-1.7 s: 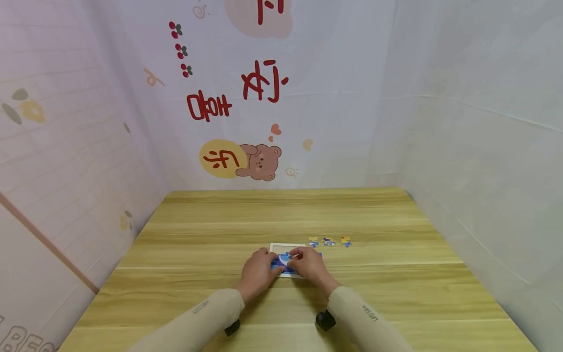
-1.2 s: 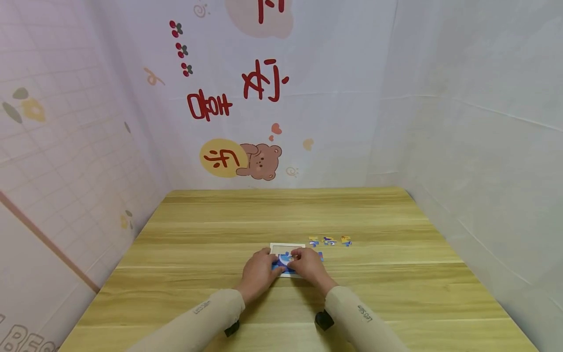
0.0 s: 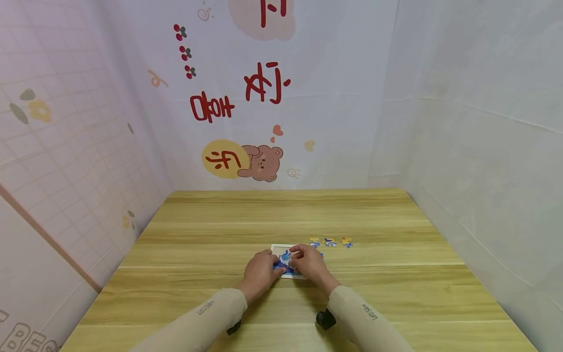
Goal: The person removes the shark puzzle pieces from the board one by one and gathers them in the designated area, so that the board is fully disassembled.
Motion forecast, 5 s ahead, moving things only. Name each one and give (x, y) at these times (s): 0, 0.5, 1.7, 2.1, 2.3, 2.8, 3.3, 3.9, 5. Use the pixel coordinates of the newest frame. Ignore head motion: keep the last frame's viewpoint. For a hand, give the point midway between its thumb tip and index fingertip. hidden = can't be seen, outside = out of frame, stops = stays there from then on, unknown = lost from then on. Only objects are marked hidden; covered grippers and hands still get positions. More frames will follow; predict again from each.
light blue and white puzzle piece: (287, 257) (299, 252) (333, 255) stops
right hand: (289, 260) (302, 254) (337, 259) (337, 259) (337, 259) (337, 259) (329, 256) (289, 257) (283, 264)

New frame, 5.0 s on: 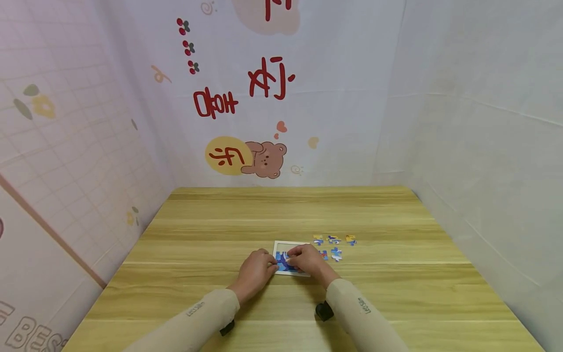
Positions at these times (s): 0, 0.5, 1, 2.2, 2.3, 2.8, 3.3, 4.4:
blue puzzle piece with white stripe: (281, 256) (282, 256) (281, 256) (341, 243) (348, 246) (355, 252) stops
right hand: (286, 262) (286, 260) (284, 257) (348, 247) (354, 249) (361, 255) stops

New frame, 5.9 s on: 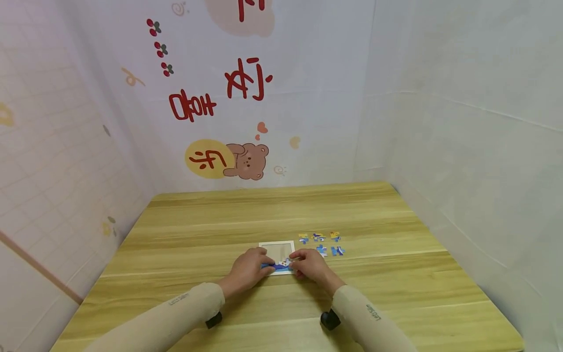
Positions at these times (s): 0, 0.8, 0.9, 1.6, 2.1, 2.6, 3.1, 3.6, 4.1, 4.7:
blue and white corner puzzle piece: (287, 265) (286, 265) (286, 264) (287, 264) (288, 264) (293, 263) (309, 266) (310, 269) (311, 269) hidden
right hand: (288, 265) (286, 267) (286, 267) (288, 269) (289, 268) (295, 266) (311, 270) (314, 273) (312, 272) (292, 269)

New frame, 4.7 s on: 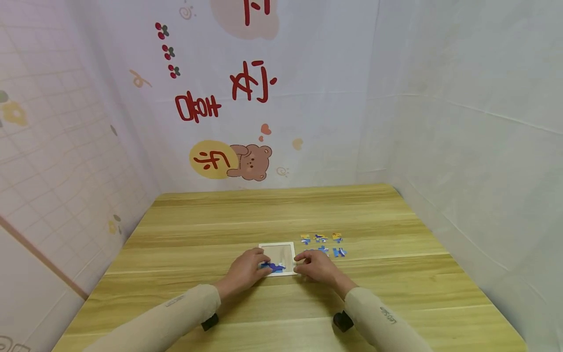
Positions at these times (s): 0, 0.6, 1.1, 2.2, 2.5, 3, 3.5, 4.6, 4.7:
dark blue puzzle piece: (277, 268) (277, 268) (278, 267) (275, 266) (280, 264) (291, 263) (306, 258) (328, 267) (328, 267)
right hand: (294, 269) (284, 274) (282, 273) (280, 266) (286, 264) (297, 263) (312, 258) (334, 267) (335, 268)

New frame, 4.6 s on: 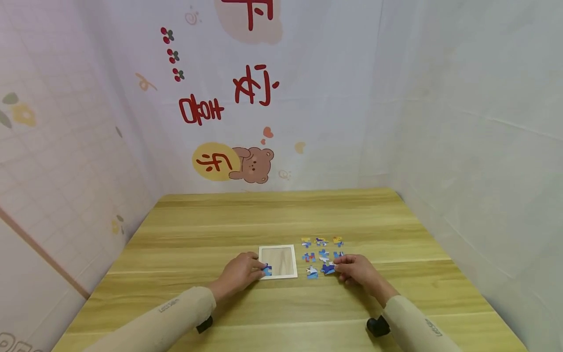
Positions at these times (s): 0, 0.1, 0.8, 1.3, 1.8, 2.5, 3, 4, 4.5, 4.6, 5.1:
sky blue corner puzzle piece: (267, 271) (267, 271) (267, 271) (267, 271) (267, 271) (266, 270) (265, 269) (273, 265) (296, 258) (301, 257) (324, 257)
right hand: (335, 269) (335, 270) (324, 266) (279, 267) (271, 273) (269, 273) (267, 272) (276, 266) (298, 259) (304, 258) (331, 258)

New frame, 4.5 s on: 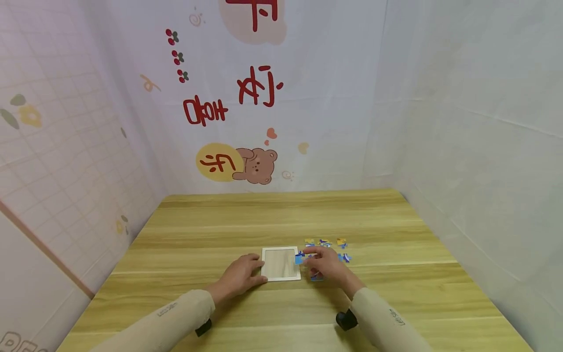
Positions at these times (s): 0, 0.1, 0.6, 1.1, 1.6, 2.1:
sky blue corner puzzle piece: (300, 259) (305, 258) (329, 258) (348, 266) (349, 270) (350, 272)
right hand: (302, 260) (309, 259) (336, 259) (354, 266) (354, 271) (355, 273)

